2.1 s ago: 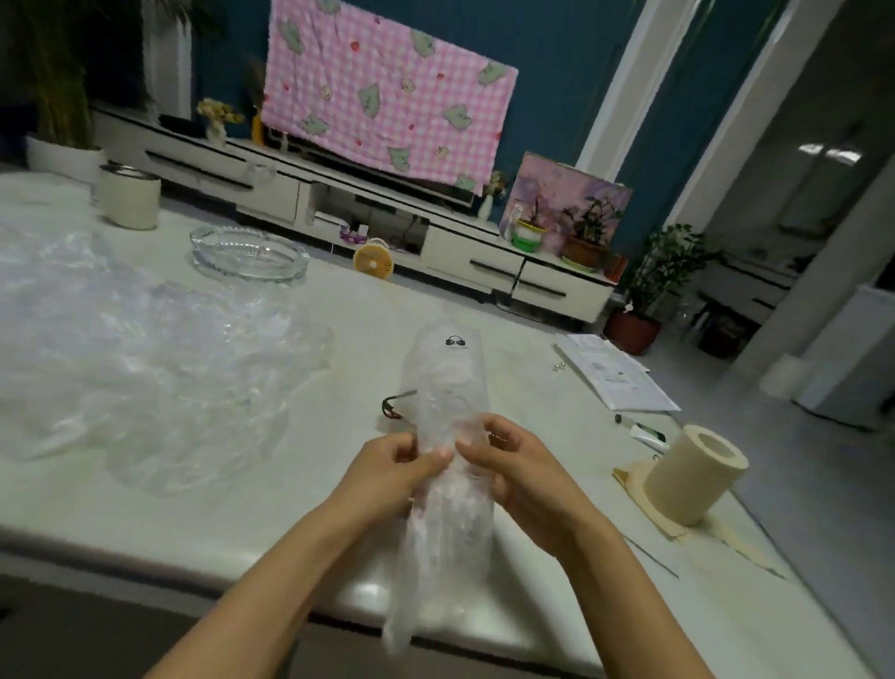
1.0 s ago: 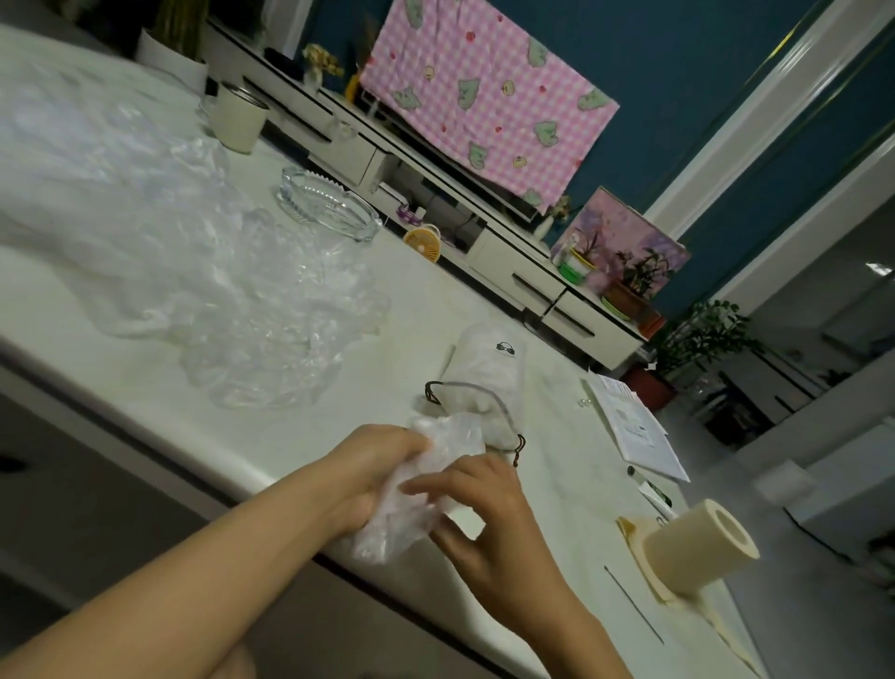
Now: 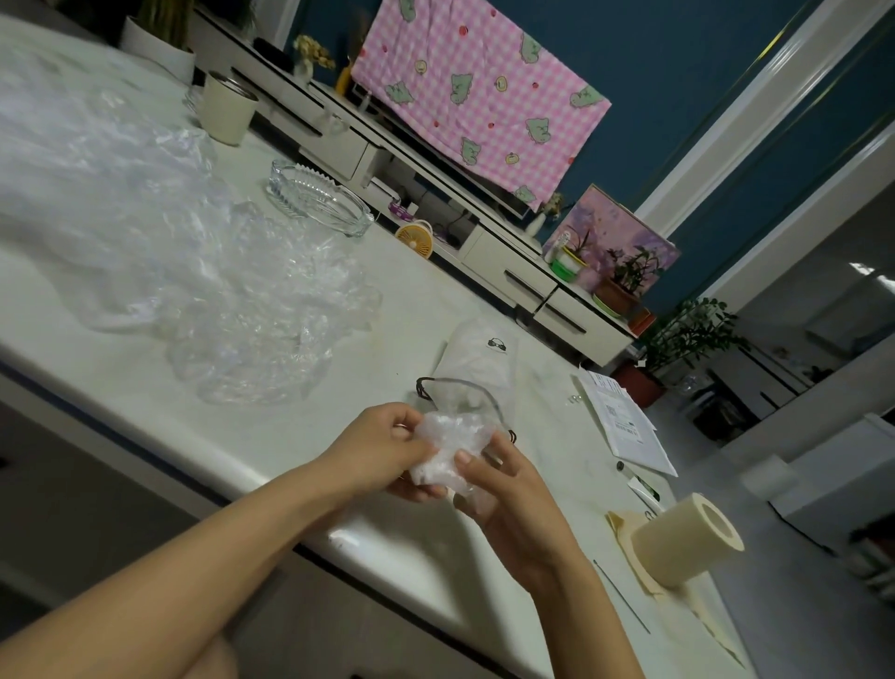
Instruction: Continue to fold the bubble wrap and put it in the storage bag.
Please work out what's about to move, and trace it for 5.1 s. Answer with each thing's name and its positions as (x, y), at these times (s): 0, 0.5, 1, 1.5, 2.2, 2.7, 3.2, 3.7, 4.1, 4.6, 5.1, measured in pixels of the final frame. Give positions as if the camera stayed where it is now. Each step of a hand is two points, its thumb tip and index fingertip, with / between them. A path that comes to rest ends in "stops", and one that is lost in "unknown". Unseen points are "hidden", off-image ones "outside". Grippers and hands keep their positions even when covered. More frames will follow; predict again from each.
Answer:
clear plastic wrap piece: (450, 451) (461, 484) (453, 484) (459, 457) (487, 447) (482, 395) hidden hidden hidden hidden hidden
clear plastic wrap piece: (249, 354) (249, 354) (249, 354) (249, 354) (249, 354) (249, 354) (249, 354) (250, 350) (360, 389) (414, 478) (410, 533)
white drawstring storage bag: (474, 374) (474, 374) (474, 374) (474, 374) (474, 374) (478, 360) (466, 350) stops
left hand: (430, 447)/(434, 442) (417, 451)/(444, 461) (435, 460)/(452, 453) (467, 419)/(472, 452) (450, 410)/(448, 386) (455, 386)/(468, 381) (427, 397)/(443, 402) (323, 348)/(348, 343) (329, 352)/(354, 338) (420, 478)/(400, 448) (430, 485)/(435, 433)
right hand: (451, 461)/(445, 430) (473, 458)/(452, 455) (447, 474)/(439, 472) (452, 450)/(444, 446) (489, 445)/(519, 436) (480, 404)/(492, 391) (468, 366)/(465, 354) (319, 335)/(341, 341) (373, 373)/(370, 360) (434, 472)/(434, 440) (431, 484)/(431, 445)

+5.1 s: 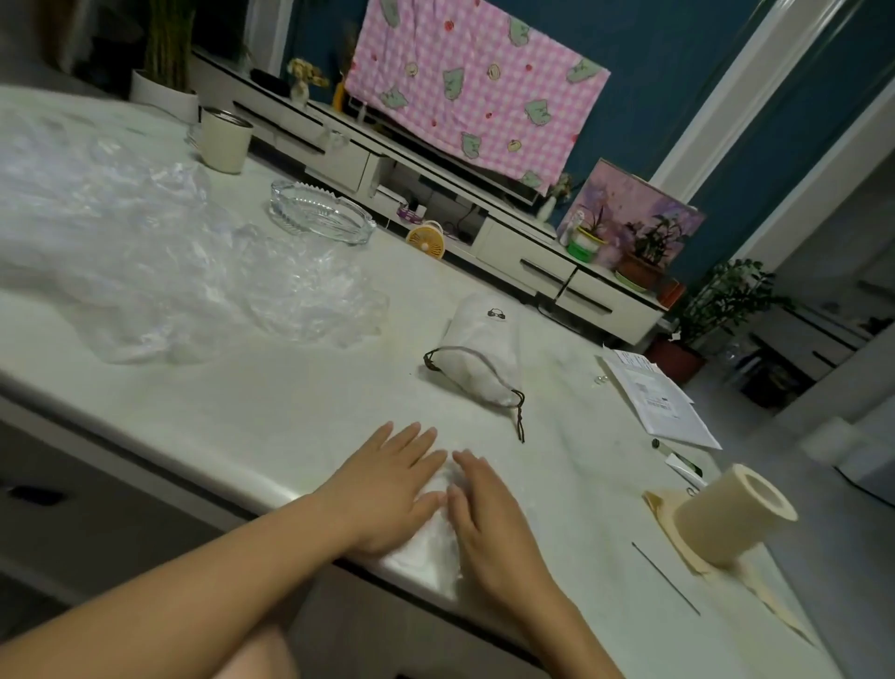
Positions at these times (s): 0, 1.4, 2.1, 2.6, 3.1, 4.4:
clear plastic wrap piece: (431, 529) (472, 483) (455, 495) (455, 422) (401, 406) (399, 401)
left hand: (450, 480)/(452, 429) (439, 427)/(413, 443) (429, 449)/(416, 429) (368, 331)/(348, 346) (412, 355)/(406, 371) (391, 375)/(394, 371)
right hand: (452, 479)/(449, 441) (511, 460)/(531, 503) (467, 456)/(480, 423) (446, 411)/(469, 419) (403, 348)/(396, 346) (432, 391)/(419, 339)

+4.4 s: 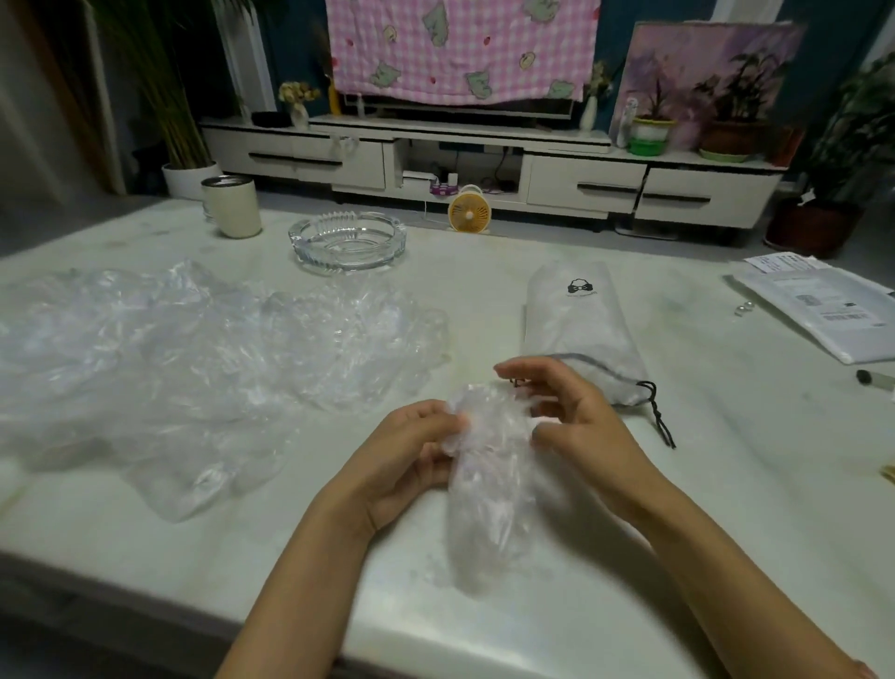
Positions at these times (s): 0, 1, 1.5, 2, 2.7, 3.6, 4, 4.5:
clear plastic wrap piece: (491, 476) (474, 427) (480, 432) (489, 442) (489, 438) (554, 384) (570, 388) hidden
white drawstring storage bag: (582, 329) (582, 329) (582, 329) (582, 329) (582, 329) (582, 329) (571, 326) (550, 325)
left hand: (472, 427)/(473, 418) (469, 437)/(473, 407) (449, 428)/(469, 408) (465, 429)/(488, 427) (474, 403)/(477, 400) (523, 379)/(517, 333) (532, 353)/(537, 333) (547, 372)/(555, 369)
right hand: (528, 436)/(489, 379) (471, 425)/(478, 446) (493, 445)/(490, 426) (493, 456)/(485, 435) (489, 448)/(484, 447) (554, 393)/(569, 384) (577, 392)/(587, 386) (580, 341)/(581, 332)

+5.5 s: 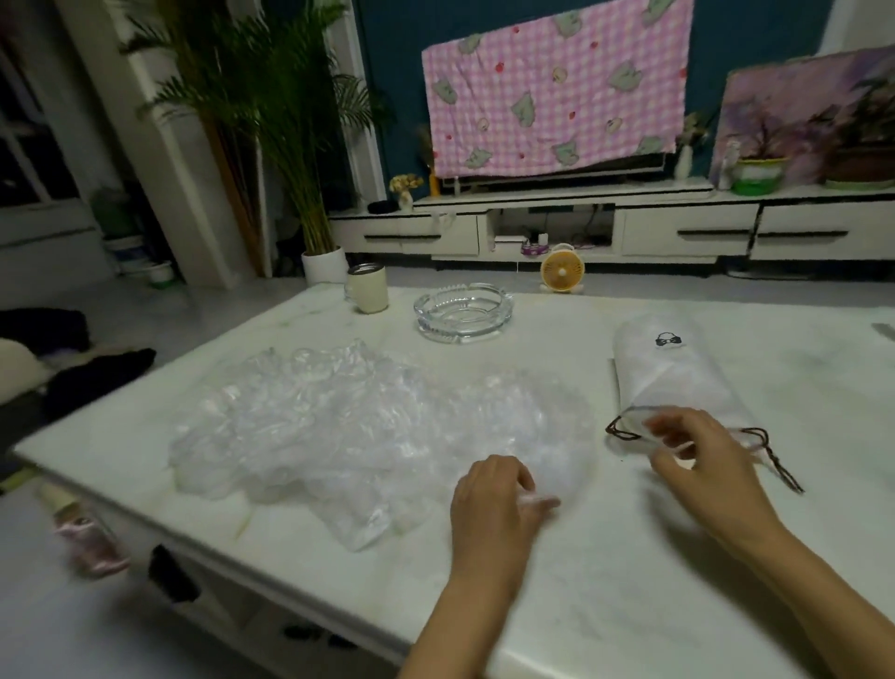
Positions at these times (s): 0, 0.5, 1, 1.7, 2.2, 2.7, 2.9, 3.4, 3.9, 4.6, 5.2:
clear plastic wrap piece: (538, 448) (632, 527) (701, 627) (664, 578) (694, 620) (759, 579) (717, 568) (710, 593) (693, 582) (697, 549) (714, 539)
left hand: (556, 498)/(531, 489) (626, 568)/(643, 537) (631, 639)/(640, 597) (599, 597)/(564, 581) (668, 542)/(628, 526) (706, 479)/(719, 504) (694, 513)/(676, 532) (691, 488)/(729, 502) (673, 515)/(690, 517) (730, 538)/(704, 525) (702, 528)/(692, 509)
right hand: (649, 448)/(641, 424) (711, 584)/(687, 465) (777, 661)/(739, 603) (736, 526)/(771, 541) (716, 520)/(698, 445) (734, 546)/(739, 539) (699, 518)/(687, 515) (717, 508)/(663, 508) (715, 617)/(662, 591) (706, 571)/(733, 602) (726, 550)/(695, 524)

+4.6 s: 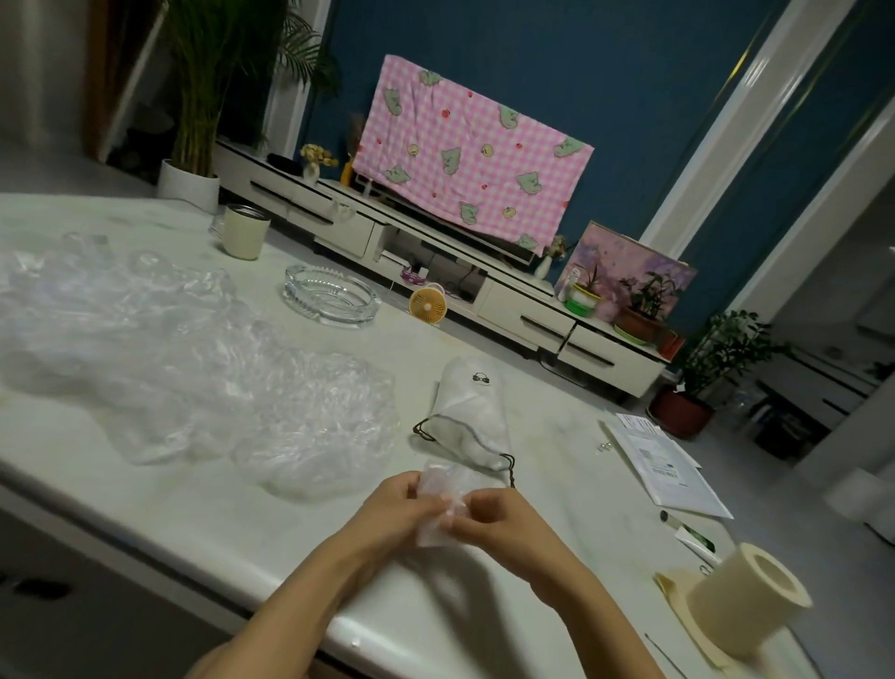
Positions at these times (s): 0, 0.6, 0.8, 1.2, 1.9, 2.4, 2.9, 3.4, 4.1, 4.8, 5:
clear plastic wrap piece: (442, 504) (455, 499) (452, 494) (457, 514) (453, 508) (460, 477) (468, 447) hidden hidden hidden hidden
clear plastic wrap piece: hidden hidden hidden hidden (309, 454) (309, 454) (309, 454) (309, 454) (299, 443) (430, 542) (453, 551)
white drawstring storage bag: (470, 413) (470, 413) (470, 413) (470, 413) (470, 413) (470, 413) (470, 413) (463, 406) (454, 400) (466, 413) (466, 413)
left hand: (464, 497)/(453, 495) (450, 491)/(449, 479) (441, 486)/(451, 473) (442, 502)/(447, 482) (450, 479)/(448, 500) (448, 477)/(455, 489) (454, 471)/(449, 403) (448, 438)/(458, 431) (361, 451)/(367, 429) (510, 554)/(509, 553) (467, 507)/(482, 465)
right hand: (442, 518)/(451, 536) (459, 507)/(447, 487) (478, 516)/(477, 507) (501, 493)/(484, 483) (449, 515)/(435, 505) (461, 478)/(459, 479) (467, 446)/(469, 443) (469, 447)/(480, 421) (452, 451)/(446, 410) (536, 519)/(562, 492) (498, 519)/(493, 485)

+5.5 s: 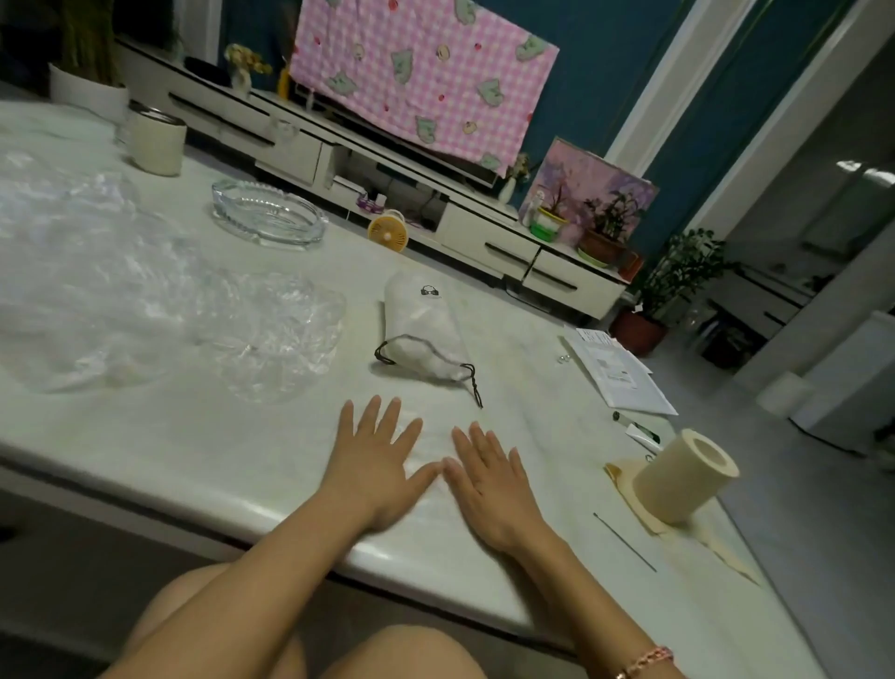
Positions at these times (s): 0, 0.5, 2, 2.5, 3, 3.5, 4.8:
clear plastic wrap piece: (431, 462) (425, 462) (412, 445) (428, 460) (431, 472) (408, 466) (411, 461)
left hand: (450, 454)/(420, 403) (417, 428)/(403, 453) (422, 395)/(387, 388) (416, 379)/(396, 367) (417, 378)/(418, 387) (412, 389)/(412, 400) (402, 411)/(422, 408)
right hand: (448, 457)/(458, 422) (449, 486)/(449, 491) (459, 411)/(464, 382) (413, 470)/(411, 458) (401, 453)/(408, 454) (403, 423)/(406, 421) (433, 397)/(427, 402)

